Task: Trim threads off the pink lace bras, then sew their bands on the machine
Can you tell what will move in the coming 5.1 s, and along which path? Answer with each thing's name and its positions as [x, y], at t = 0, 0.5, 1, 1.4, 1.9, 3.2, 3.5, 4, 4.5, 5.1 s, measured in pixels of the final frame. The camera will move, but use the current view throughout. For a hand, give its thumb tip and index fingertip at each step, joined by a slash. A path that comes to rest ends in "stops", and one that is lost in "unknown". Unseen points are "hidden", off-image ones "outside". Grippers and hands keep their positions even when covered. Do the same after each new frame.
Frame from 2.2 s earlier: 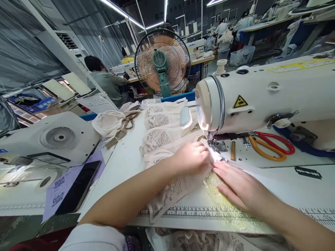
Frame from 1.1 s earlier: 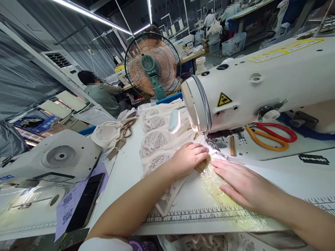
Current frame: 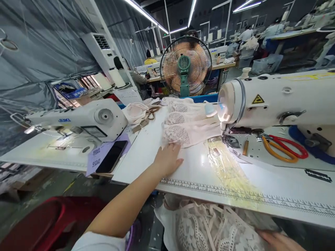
pale pink lace bra: [215, 229] [238, 235] [220, 196] [181, 170] [184, 163] [184, 156] [183, 155] [185, 157] stops
left hand: [181, 159]/[179, 147] outside/[229, 249] [170, 173]/[178, 175] [155, 155]/[153, 159] [227, 169]/[224, 155] [216, 159]/[222, 157] [216, 157]/[222, 155] [215, 146]/[218, 145] [207, 143]/[211, 139] [171, 157]/[178, 152]

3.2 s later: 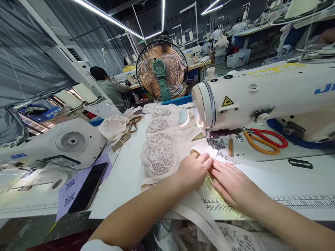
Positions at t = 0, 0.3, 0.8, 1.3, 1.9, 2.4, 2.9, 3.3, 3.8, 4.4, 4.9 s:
pale pink lace bra: [172, 171] [171, 170] [173, 171] [175, 174] [169, 181] [171, 170] [172, 161] [169, 161] stops
left hand: [204, 169]/[210, 164] [204, 166]/[210, 162] [202, 154]/[205, 151] [193, 152]/[197, 146] [152, 182]/[160, 172] [155, 155]/[160, 153] [201, 134]/[198, 136] [206, 159]/[207, 156] [211, 163]/[208, 153] [211, 161]/[208, 153] [210, 159]/[207, 150]
right hand: [216, 183]/[208, 171] [221, 183]/[213, 174] [221, 181]/[213, 175] [213, 203]/[206, 204] [243, 208]/[231, 208] [225, 166]/[219, 174] [204, 181]/[197, 172] [204, 179]/[198, 174] [217, 182]/[208, 169] [216, 180]/[208, 168] [217, 178]/[208, 167]

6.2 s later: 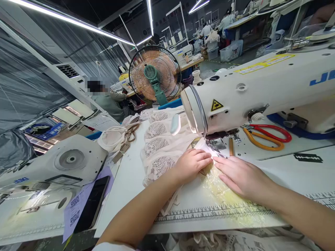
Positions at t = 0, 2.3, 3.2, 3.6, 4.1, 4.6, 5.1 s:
pale pink lace bra: [167, 159] [164, 139] stops
pale pink lace bra: hidden outside [176, 193] [173, 191] [172, 186] stops
left hand: [206, 164]/[213, 161] [133, 242]/[169, 218] [216, 176]/[212, 170] [216, 165]/[208, 155] [210, 160]/[205, 155] [209, 173]/[211, 168] [206, 169]/[208, 162]
right hand: [221, 173]/[215, 170] [268, 233]/[246, 207] [215, 177]/[210, 174] [231, 191]/[221, 178] [224, 191]/[215, 178] [218, 190]/[209, 179] [227, 185]/[218, 180]

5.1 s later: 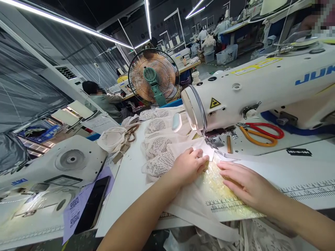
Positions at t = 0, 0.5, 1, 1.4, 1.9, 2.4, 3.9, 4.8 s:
pale pink lace bra: [173, 181] [176, 180] [178, 181] [171, 176] [176, 182] [175, 171] [173, 166] [172, 164]
left hand: [206, 165]/[208, 159] [200, 155]/[201, 150] [190, 153]/[194, 147] [147, 185]/[158, 173] [151, 171]/[154, 175] [199, 149]/[198, 148] [208, 161]/[206, 151] [206, 158]/[206, 149]
right hand: [226, 179]/[218, 175] [225, 180]/[218, 177] [218, 215]/[214, 204] [226, 214]/[223, 216] [231, 168]/[230, 176] [210, 180]/[209, 176] [225, 184]/[217, 167] [225, 182]/[216, 166]

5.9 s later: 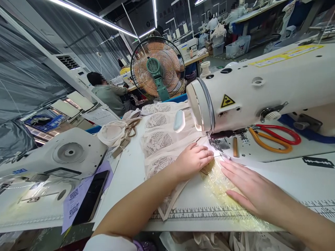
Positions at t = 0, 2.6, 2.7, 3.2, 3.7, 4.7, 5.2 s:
pale pink lace bra: [167, 158] [164, 128] stops
pale pink lace bra: hidden [173, 211] [172, 190] [173, 182] [171, 179] stops
left hand: [208, 161]/[213, 160] [142, 189]/[144, 175] [137, 177]/[140, 168] [213, 175]/[211, 163] [215, 163]/[210, 154] [213, 174]/[219, 166] [213, 163]/[214, 152]

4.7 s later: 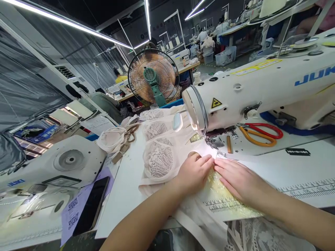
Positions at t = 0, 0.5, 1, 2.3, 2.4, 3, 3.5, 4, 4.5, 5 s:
pale pink lace bra: [172, 178] [171, 177] [171, 177] [170, 173] [171, 173] [173, 178] [170, 171] [191, 195] [178, 175] [177, 168]
left hand: [211, 170]/[216, 162] [211, 160]/[211, 151] [209, 161]/[211, 153] [207, 160]/[209, 156] [206, 159]/[209, 155] [196, 154]/[198, 151] [148, 177]/[152, 172] [152, 169]/[154, 166] [176, 152]/[180, 149] [196, 139]/[193, 137]
right hand: [223, 177]/[213, 169] [223, 177]/[214, 169] [223, 178]/[213, 169] [224, 175]/[214, 168] [224, 174]/[215, 169] [201, 219]/[195, 201] [209, 219]/[204, 215] [244, 189]/[249, 201] [213, 172]/[213, 171] [206, 181]/[196, 162]

